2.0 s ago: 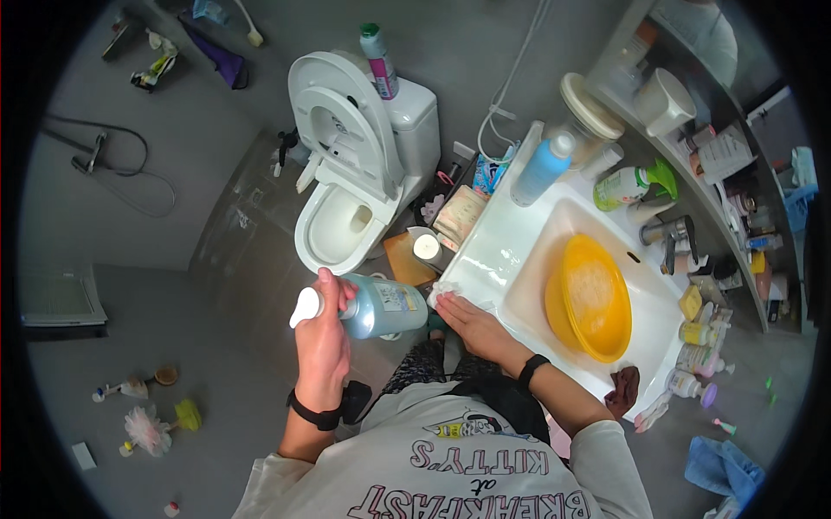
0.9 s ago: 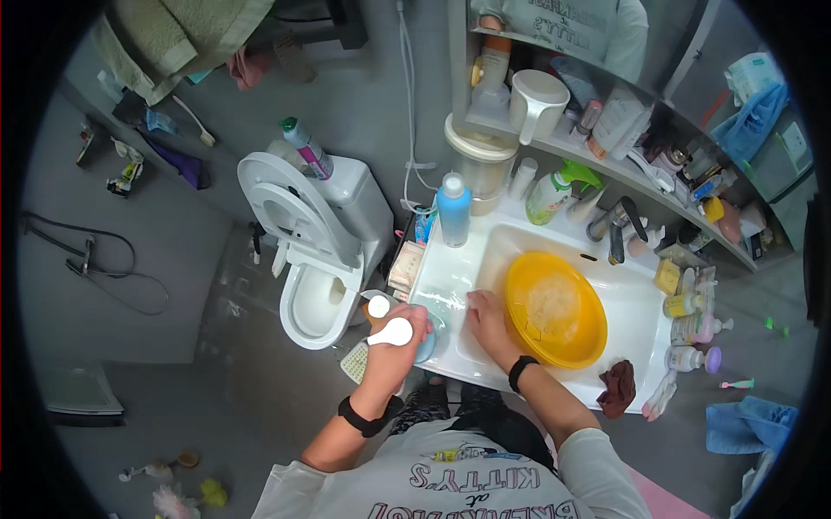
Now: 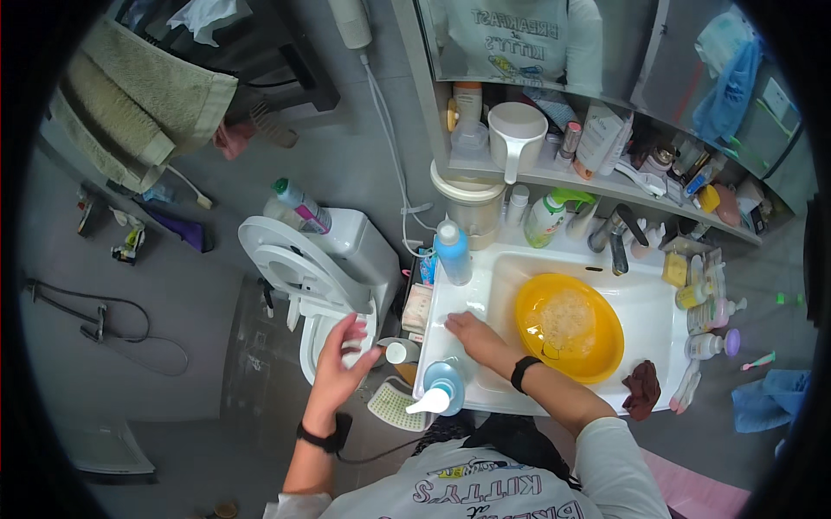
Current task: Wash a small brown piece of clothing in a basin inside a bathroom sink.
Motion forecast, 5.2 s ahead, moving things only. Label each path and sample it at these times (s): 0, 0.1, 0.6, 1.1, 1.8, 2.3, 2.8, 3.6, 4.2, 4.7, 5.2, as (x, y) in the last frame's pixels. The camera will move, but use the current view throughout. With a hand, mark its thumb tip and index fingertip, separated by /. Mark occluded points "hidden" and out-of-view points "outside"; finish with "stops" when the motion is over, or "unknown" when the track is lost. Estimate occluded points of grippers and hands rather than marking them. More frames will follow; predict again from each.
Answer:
blue spray can with white cap: (453, 253) (453, 253) (441, 245) (378, 258) (379, 260) (371, 272) (386, 276) (406, 296) (386, 301) (400, 300) (431, 297)
small white wipe: (448, 319) (450, 318) hidden hidden (457, 309) (468, 297) (455, 284) (463, 281) (457, 284) (474, 255) (474, 299)
left hand: (381, 355)/(359, 315) (409, 319)/(383, 273) (463, 255)/(437, 234) (393, 258)/(371, 250) (362, 245)/(361, 235) (340, 271)/(351, 234) (373, 281)/(373, 247) (404, 308)/(397, 272) (385, 314)/(372, 277) (404, 314)/(391, 276) (442, 317)/(434, 277)
right hand: (461, 328)/(455, 318) (461, 330)/(454, 319) (462, 341)/(446, 325) (451, 315)/(440, 287) (468, 339)/(457, 313) (465, 323)/(466, 299) (452, 307)/(446, 291) (555, 190)/(560, 179) (452, 317)/(449, 294) (459, 287)/(467, 262) (475, 334)/(466, 304)

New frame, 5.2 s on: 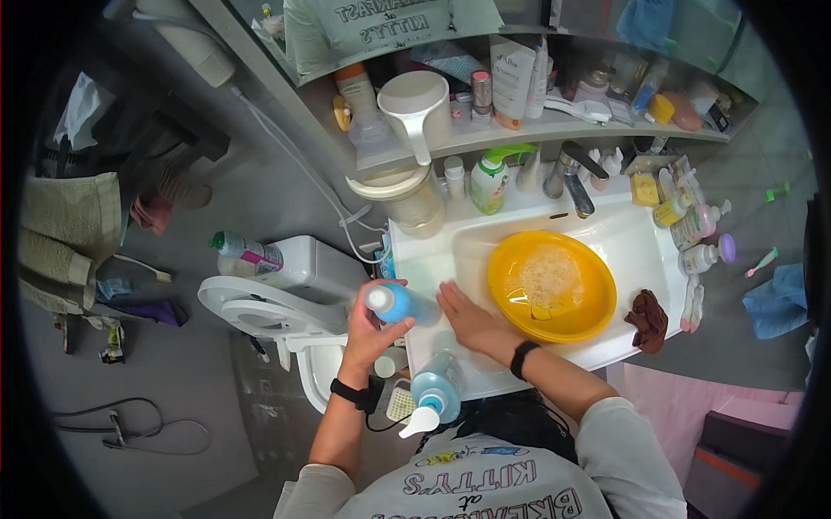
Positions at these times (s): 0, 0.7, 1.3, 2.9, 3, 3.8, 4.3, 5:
blue spray can with white cap: (396, 305) (405, 322) stops
clear container with cream lid: (404, 199) (404, 199) (404, 199) (404, 199) (404, 199) (405, 196) (391, 233) (390, 253)
small white wipe: (445, 287) (419, 276) (481, 292) (564, 251) (564, 251) hidden hidden (444, 204)
left hand: (413, 322)/(391, 284) (420, 349)/(398, 296) (363, 319)/(340, 267) (348, 178)/(369, 179) (344, 180)/(367, 178) (416, 224)/(410, 206) (405, 280)/(401, 256) (398, 301)/(396, 275)
right hand: (459, 320)/(440, 294) (440, 301)/(414, 283) (490, 274)/(480, 268) (552, 253)/(555, 248) (553, 255)/(556, 250) (443, 209)/(441, 193) (442, 250)/(436, 235) (439, 224)/(437, 209)

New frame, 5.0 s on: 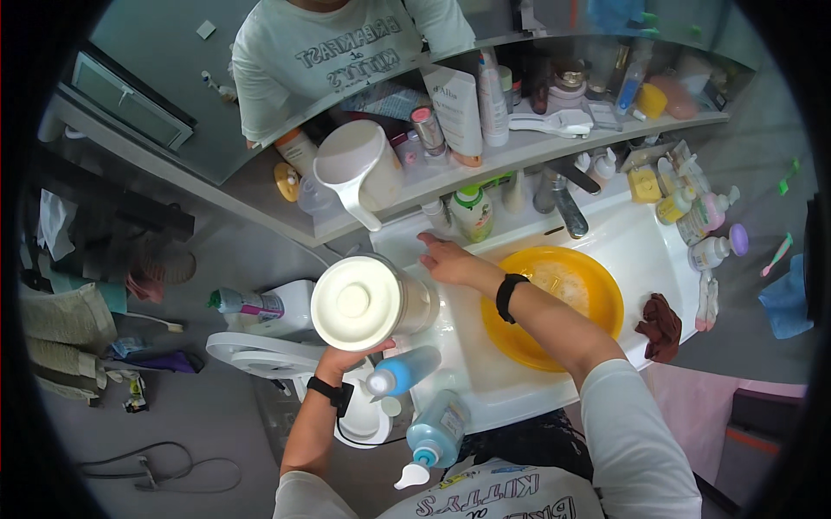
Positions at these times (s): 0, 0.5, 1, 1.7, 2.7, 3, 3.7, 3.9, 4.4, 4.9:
clear container with cream lid: (373, 302) (371, 311) (369, 317) (375, 320) (377, 316) (377, 316) (366, 260) (366, 257) stops
small white wipe: (427, 237) hidden hidden hidden hidden (430, 256) (434, 284) (435, 292) (410, 319) (441, 312)
left hand: (390, 346)/(386, 319) (380, 341)/(374, 310) (367, 335)/(360, 308) (352, 326)/(356, 307) (378, 345)/(371, 315) (384, 344)/(377, 314) (391, 293)/(380, 268) (391, 288)/(380, 262) (368, 311)/(326, 270) (425, 396)/(397, 341)
right hand: (425, 259)/(422, 242) (419, 280)/(410, 275) (410, 269)/(399, 263) (383, 247)/(375, 242) (403, 248)/(402, 246) (434, 274)/(432, 274) (437, 263)/(432, 260) (449, 312)/(444, 311) (427, 332)/(422, 335) (453, 325)/(450, 325)

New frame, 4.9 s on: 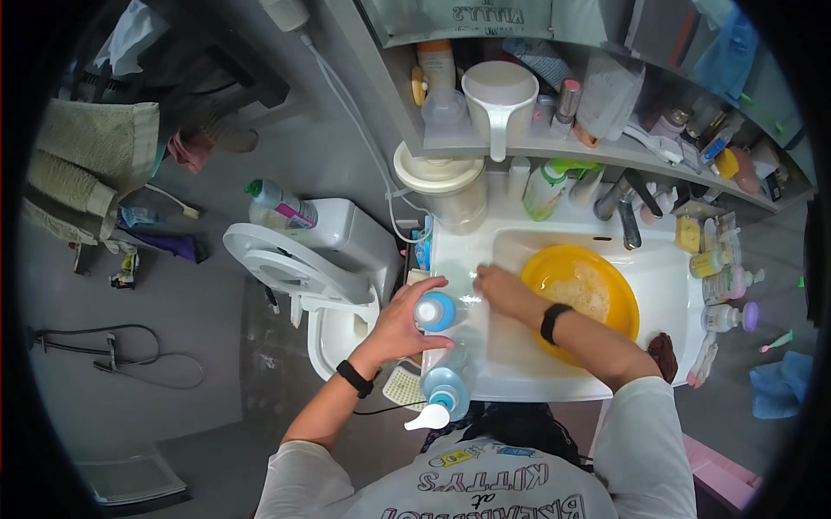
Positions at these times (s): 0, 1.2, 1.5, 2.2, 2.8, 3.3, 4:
light blue pump bottle: (447, 384) (447, 384) (452, 384) (443, 288) (439, 297) stops
blue spray can with white cap: (436, 311) (434, 236) stops
small white wipe: (479, 274) hidden hidden (471, 336) (486, 385) (600, 383) (634, 329)
left hand: (450, 345)/(444, 282) (413, 375)/(401, 311) (475, 416)/(443, 346) (471, 311)/(442, 263) (445, 346)/(395, 300) (515, 364)/(472, 324) (560, 190)/(524, 155)
right hand: (486, 291)/(483, 290) (473, 332)/(468, 334) (475, 300)/(466, 299) (475, 351)/(469, 344) (498, 399)/(485, 392) (604, 397)/(594, 390) (643, 329)/(639, 319)

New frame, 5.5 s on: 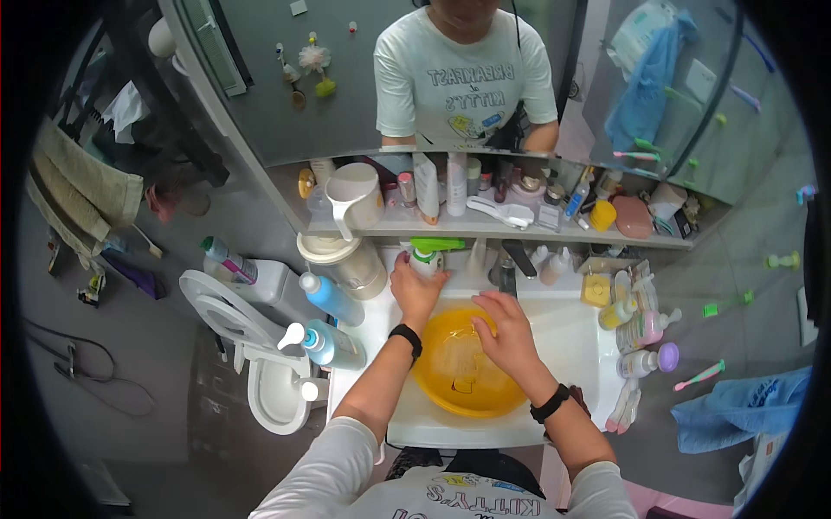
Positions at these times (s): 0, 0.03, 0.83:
green and white trigger spray bottle: (426, 262) (427, 263) (456, 314)
left hand: (447, 273)/(405, 253) (448, 274)/(406, 254) (465, 330)/(447, 298)
right hand: (478, 321)/(480, 300) (476, 316)/(477, 296) (484, 312)/(471, 272)

